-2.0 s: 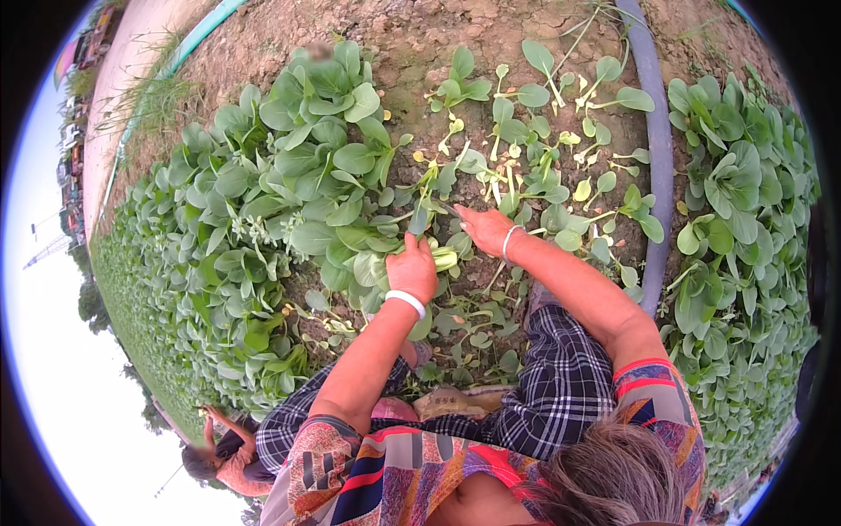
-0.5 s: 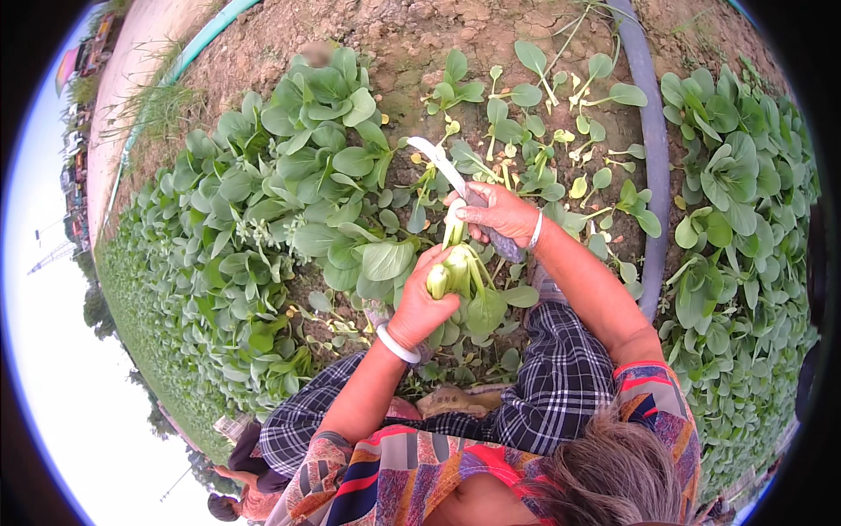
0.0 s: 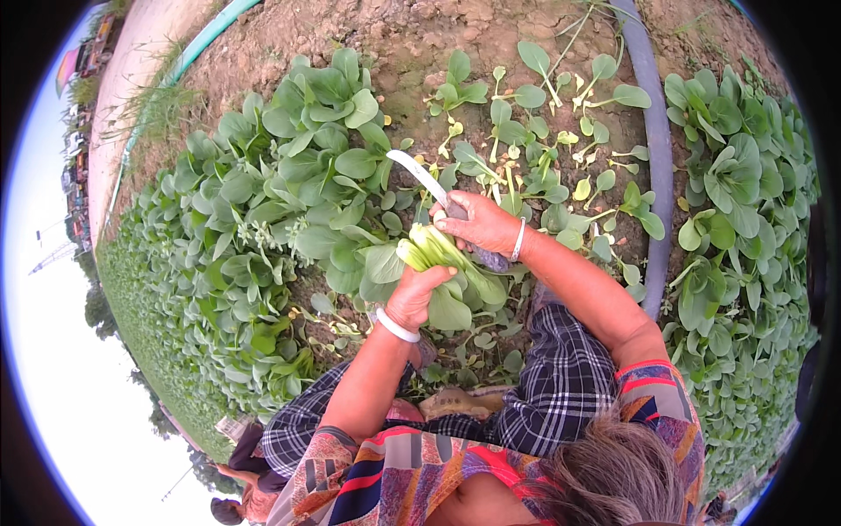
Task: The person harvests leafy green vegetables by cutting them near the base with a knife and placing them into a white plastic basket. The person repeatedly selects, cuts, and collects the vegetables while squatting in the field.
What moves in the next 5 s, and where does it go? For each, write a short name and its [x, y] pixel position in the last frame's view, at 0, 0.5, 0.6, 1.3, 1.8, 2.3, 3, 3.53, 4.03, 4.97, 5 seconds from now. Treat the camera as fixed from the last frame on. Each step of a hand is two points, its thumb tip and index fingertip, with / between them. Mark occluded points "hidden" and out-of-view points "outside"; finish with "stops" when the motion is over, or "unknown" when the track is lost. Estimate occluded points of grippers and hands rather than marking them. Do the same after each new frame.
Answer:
curved harvesting knife: [442, 197] [476, 205] [463, 211] [440, 185] [411, 153] [288, 462] [311, 514] [296, 442] [351, 393] [457, 309] [460, 296]
bunch of bok choy: [440, 263] [421, 175] [395, 179] [391, 193] [383, 254] [360, 444] [372, 486] [359, 491] [382, 462] [372, 461] [372, 461]
left hand: [449, 271]/[454, 237] [412, 183]/[415, 162] [384, 185]/[382, 170] [382, 201]/[381, 185] [378, 282]/[378, 232] [346, 496]/[321, 448] outside/[326, 519] [361, 486]/[359, 487] [378, 458]/[380, 470] [351, 465]/[349, 475] [344, 466]/[340, 475]
right hand: [436, 225]/[431, 216] [443, 171]/[441, 163] [431, 182]/[426, 176] [430, 180]/[430, 172] [417, 199]/[411, 173] [332, 492]/[311, 450] [330, 523]/[314, 501] [308, 453]/[300, 425] [355, 406]/[357, 367] [437, 309]/[447, 299] [443, 296]/[451, 288]

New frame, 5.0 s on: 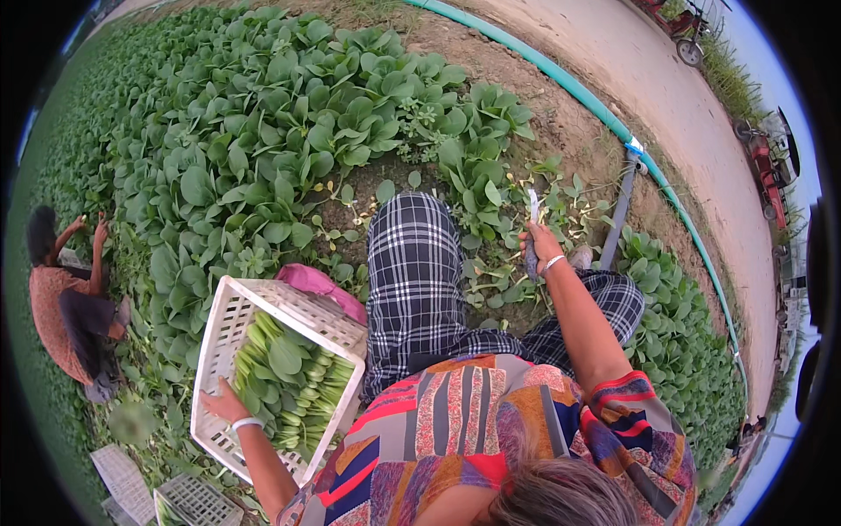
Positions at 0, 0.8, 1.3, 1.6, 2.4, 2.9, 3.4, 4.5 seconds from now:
curved harvesting knife: [534, 226] [489, 239] [477, 228] [476, 229] [488, 222] [491, 207] [462, 211] [476, 199]
bunch of bok choy: hidden [464, 201] [449, 202] [448, 203] [458, 203] [478, 207] [430, 197] [450, 193]
left hand: [220, 378]/[199, 391] [481, 231]/[481, 232] [443, 223]/[443, 220] [443, 224]/[443, 222] [448, 224]/[457, 220] [474, 213]/[485, 195] [425, 210]/[429, 202] [436, 211]/[442, 202]
right hand: [529, 219]/[525, 223] [489, 242]/[490, 238] [479, 243]/[480, 236] [479, 244]/[480, 235] [480, 226]/[481, 225] [484, 211]/[481, 211] [464, 224]/[465, 216] [466, 208]/[472, 201]

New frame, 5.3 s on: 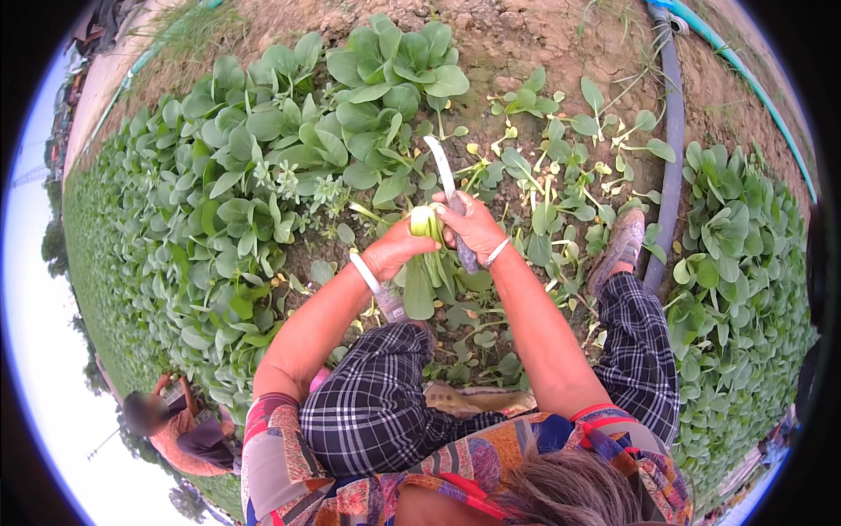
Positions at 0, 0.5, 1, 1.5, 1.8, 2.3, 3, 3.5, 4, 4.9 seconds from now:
curved harvesting knife: [449, 192] [431, 176] [427, 187] [429, 156] [423, 149] [423, 153] [421, 172] [405, 151] [253, 333] outside
bunch of bok choy: [423, 247] [366, 189] [362, 203] [361, 161] [342, 162] [339, 173] [338, 186] [351, 224] [309, 362] outside
left hand: [436, 248]/[453, 225] [389, 198]/[389, 179] [379, 209]/[382, 191] [387, 163]/[393, 145] [368, 168]/[368, 158] [368, 178]/[367, 170] [358, 207]/[360, 193] [377, 277]/[366, 226] [374, 383]/[361, 341] outside/[355, 517]
right hand: [437, 211]/[436, 201] [435, 192]/[437, 174] [434, 203]/[435, 188] [434, 172]/[437, 157] [429, 167]/[432, 153] [425, 164]/[430, 147] [420, 190]/[426, 178] [392, 197]/[392, 151] [309, 393]/[250, 319] outside

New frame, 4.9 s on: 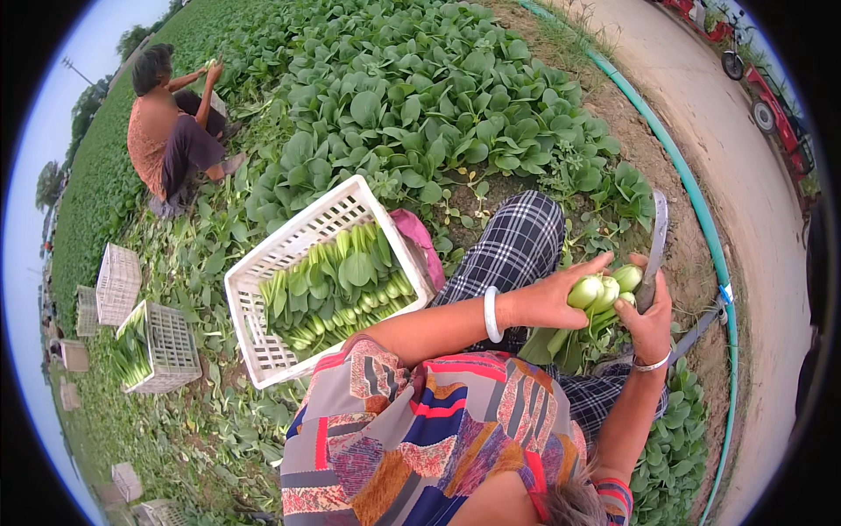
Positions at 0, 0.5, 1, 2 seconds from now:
curved harvesting knife: [654, 256] [564, 237] [504, 229] [487, 213]
bunch of bok choy: [589, 309] [519, 315] [429, 282] [382, 277]
left hand: [583, 322]/[612, 255] [517, 326]/[542, 293] [415, 271]/[436, 240] [357, 266]/[398, 240]
right hand: [617, 300]/[633, 258] [545, 301]/[551, 243] [497, 280]/[488, 245] [481, 258]/[481, 226]

